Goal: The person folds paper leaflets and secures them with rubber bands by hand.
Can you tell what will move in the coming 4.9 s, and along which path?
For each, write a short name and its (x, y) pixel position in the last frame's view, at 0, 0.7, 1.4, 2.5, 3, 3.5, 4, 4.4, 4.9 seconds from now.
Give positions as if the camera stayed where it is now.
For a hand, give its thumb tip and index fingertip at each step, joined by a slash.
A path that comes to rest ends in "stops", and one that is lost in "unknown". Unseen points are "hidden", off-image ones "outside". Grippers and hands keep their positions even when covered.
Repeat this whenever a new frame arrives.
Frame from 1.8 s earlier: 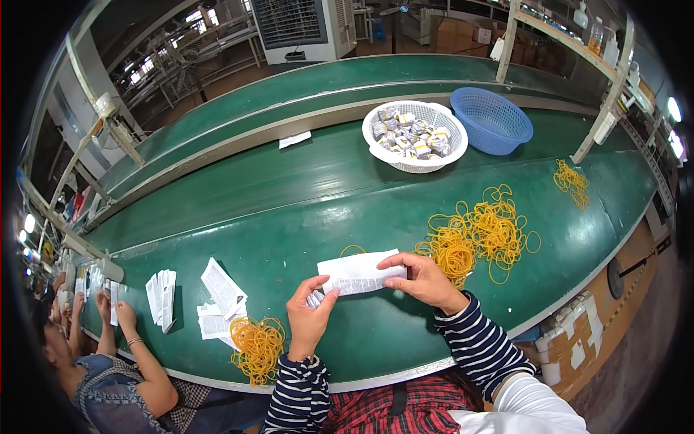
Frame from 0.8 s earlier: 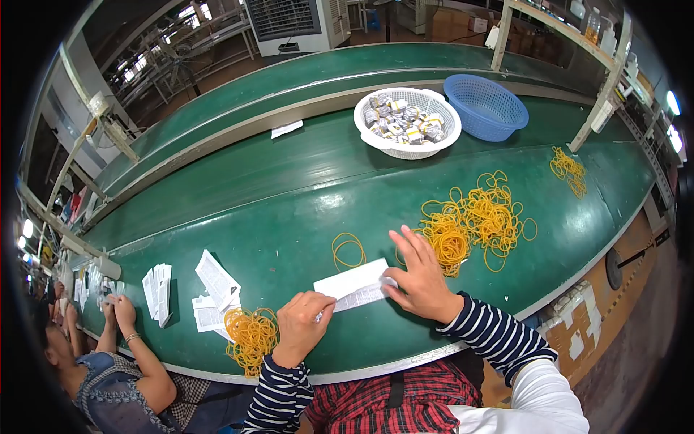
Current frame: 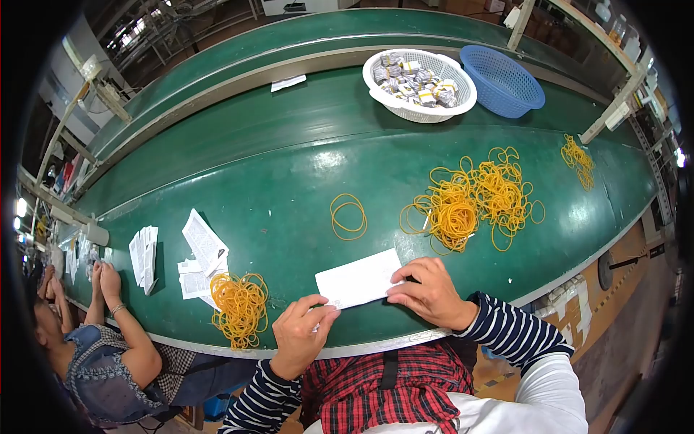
white printed paper leaflet: (359, 279) (357, 280) (357, 285) (355, 294) (352, 296) (348, 297) (349, 290) stops
bunch of small folded leaflets: (311, 303) (311, 317) (314, 324) hidden hidden hidden (314, 332) (316, 327) (312, 317)
left hand: (331, 314)/(328, 309) (330, 311)/(326, 308) (339, 320)/(330, 320) (337, 343)/(345, 323) (341, 341)/(341, 321) (347, 329)/(342, 322) (330, 320)/(327, 316) (330, 313)/(321, 315) (326, 306)/(312, 311)
right hand: (395, 299)/(398, 289) (394, 287)/(402, 278) (391, 288)/(407, 281) (387, 283)/(394, 259) (387, 328)/(377, 291) (384, 302)/(367, 295) (385, 293)/(383, 280) (373, 274)/(391, 267) (372, 268)/(382, 257)

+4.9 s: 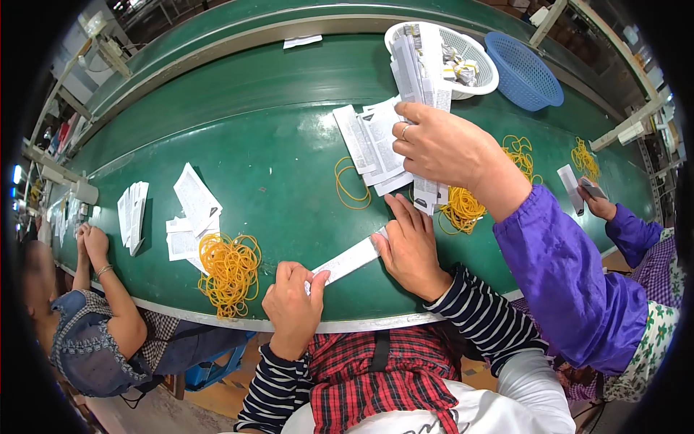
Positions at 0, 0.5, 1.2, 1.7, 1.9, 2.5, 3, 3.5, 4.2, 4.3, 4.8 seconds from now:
white printed paper leaflet: (349, 260) (354, 256) (357, 249) (344, 225) (363, 225) (384, 218) (367, 238) (352, 222) (359, 226) (356, 213) (368, 203)
bunch of small folded leaflets: (308, 288) hidden hidden (320, 289) hidden hidden hidden (330, 225) (336, 222) (335, 220) (348, 221)
left hand: (324, 277)/(308, 281) (324, 293)/(322, 275) (341, 268)/(335, 269) (341, 272)/(343, 278) (355, 273)/(358, 276) (355, 219)/(362, 233) (365, 204)/(370, 208) (348, 188)/(357, 195) (346, 187)/(356, 196) (345, 186)/(355, 195) (347, 187)/(360, 206)
right hand: (377, 240)/(389, 229) (356, 314)/(355, 258) (380, 251)/(377, 242) (367, 239)/(357, 216) (348, 248)/(336, 251) (376, 225)/(368, 214) (361, 241)/(347, 230) (374, 223)/(356, 204) (360, 242)/(345, 232) (358, 240)/(345, 233) (367, 220)/(359, 228)

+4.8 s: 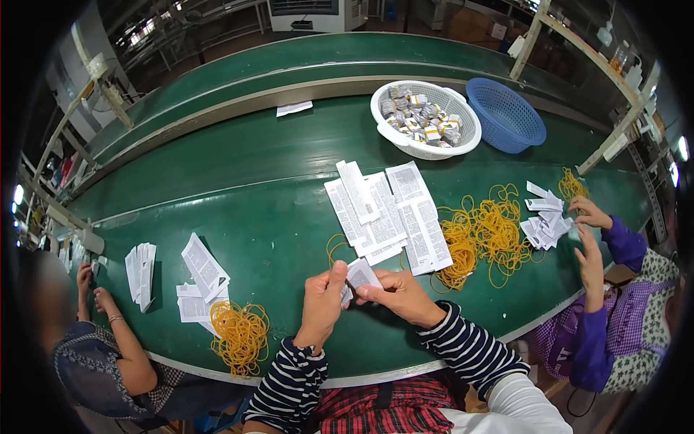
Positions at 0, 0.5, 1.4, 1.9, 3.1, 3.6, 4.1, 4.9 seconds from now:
white printed paper leaflet: (363, 277) (356, 271) (352, 273) (361, 259) (366, 260) (370, 276) (369, 273) (354, 280)
bunch of small folded leaflets: (346, 294) (337, 289) (320, 282) (342, 296) (335, 284) (337, 286) (339, 287) (340, 292)
left hand: (343, 265)/(356, 279) (356, 271)/(358, 277) (342, 263)/(343, 264) (353, 279)/(362, 270) (362, 274)/(358, 275) (361, 280)/(360, 271) (361, 278)/(360, 270) (332, 260)/(345, 258)
right hand: (363, 292)/(357, 298) (360, 289)/(354, 292) (360, 289)/(358, 294) (379, 268)/(369, 282) (374, 276)/(376, 273) (375, 277)/(368, 272) (380, 277)/(369, 273) (364, 277)/(359, 282)

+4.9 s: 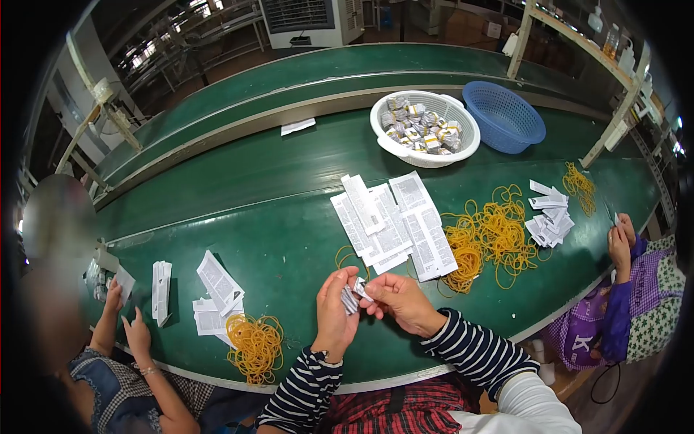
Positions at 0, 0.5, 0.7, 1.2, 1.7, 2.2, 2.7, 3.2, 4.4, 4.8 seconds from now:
bunch of small folded leaflets: (349, 301) (357, 302) (354, 301) (337, 313) hidden hidden hidden hidden (335, 312) (330, 307)
white leaflet with QR code: hidden hidden hidden hidden hidden hidden (210, 283) (298, 229) (380, 285) (391, 301)
white leaflet with black triangle: (220, 281) (220, 281) (220, 281) (220, 281) (220, 281) (216, 279) (217, 263) (313, 214) (214, 270) (214, 270)
left hand: (340, 271)/(353, 268) (345, 275)/(362, 268) (337, 269)/(357, 266) (326, 268)/(346, 275) unknown
right hand: (371, 285)/(367, 290) (359, 293)/(366, 298) (355, 311)/(362, 276) (326, 349)/(311, 323) unknown

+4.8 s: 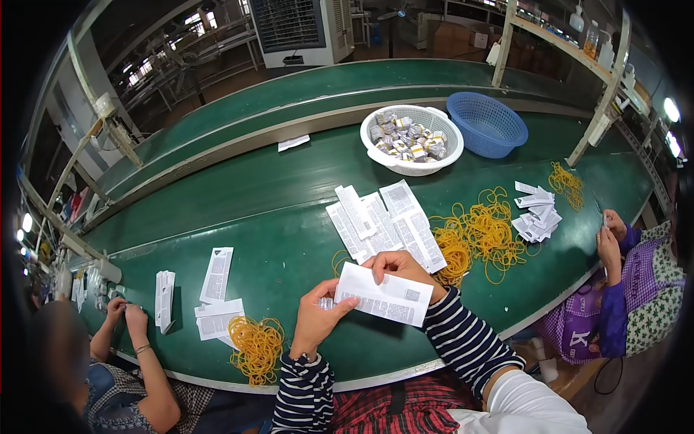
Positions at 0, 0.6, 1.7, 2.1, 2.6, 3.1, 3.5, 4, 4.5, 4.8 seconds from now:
bunch of small folded leaflets: (326, 304) (306, 353) (312, 366) (314, 371) (314, 366) (309, 361) (306, 357) (302, 352) (306, 345) (305, 340)
white leaflet with QR code: (383, 295) (338, 335) (346, 339) (344, 332) (345, 332) (349, 334) (352, 335) (351, 330) (352, 322) (351, 323)
left hand: (354, 297)/(346, 283) (325, 343)/(313, 328) (327, 372)/(327, 366) (327, 359)/(318, 362) (325, 354)/(313, 359) (329, 368)/(335, 351) (318, 370)/(327, 351) (322, 348)/(320, 337) (322, 333)/(314, 335) (320, 332)/(313, 330)
right hand: (374, 277)/(376, 281) (372, 335)/(355, 320) (387, 352)/(377, 343) (377, 334)/(387, 329) (376, 330)/(388, 322) (360, 367)/(355, 336) (378, 389)/(383, 343) (382, 348)/(382, 335) (379, 317)/(391, 312) (380, 314)/(388, 306)

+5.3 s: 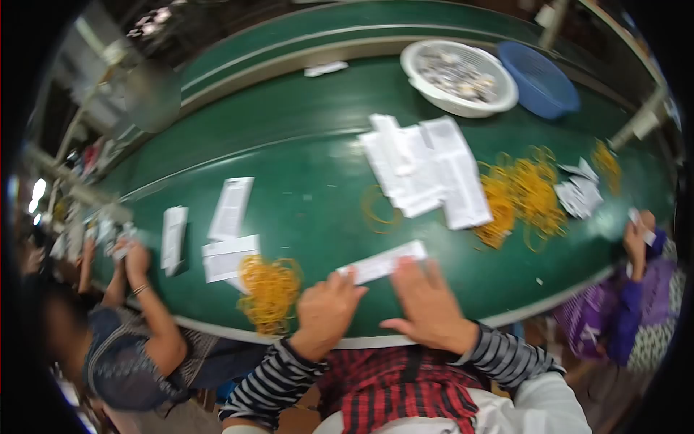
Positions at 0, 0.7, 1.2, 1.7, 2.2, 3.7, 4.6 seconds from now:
bunch of small folded leaflets: hidden hidden hidden hidden hidden (349, 253) (370, 263)
white leaflet with QR code: (381, 264) (393, 257) (384, 255) (367, 242) (417, 205) (364, 243) (383, 237)
left hand: (361, 293)/(353, 274) (369, 279)/(365, 281) (372, 271)/(367, 273) (342, 254)/(339, 251) (398, 244)/(395, 239) (355, 218)/(365, 221) (360, 231)/(377, 248)
right hand: (387, 325)/(397, 274) (416, 292)/(424, 259) (406, 270)/(395, 259) (402, 237)/(400, 233) (384, 230)/(375, 228) (402, 277)/(391, 264) (387, 245)/(379, 259)

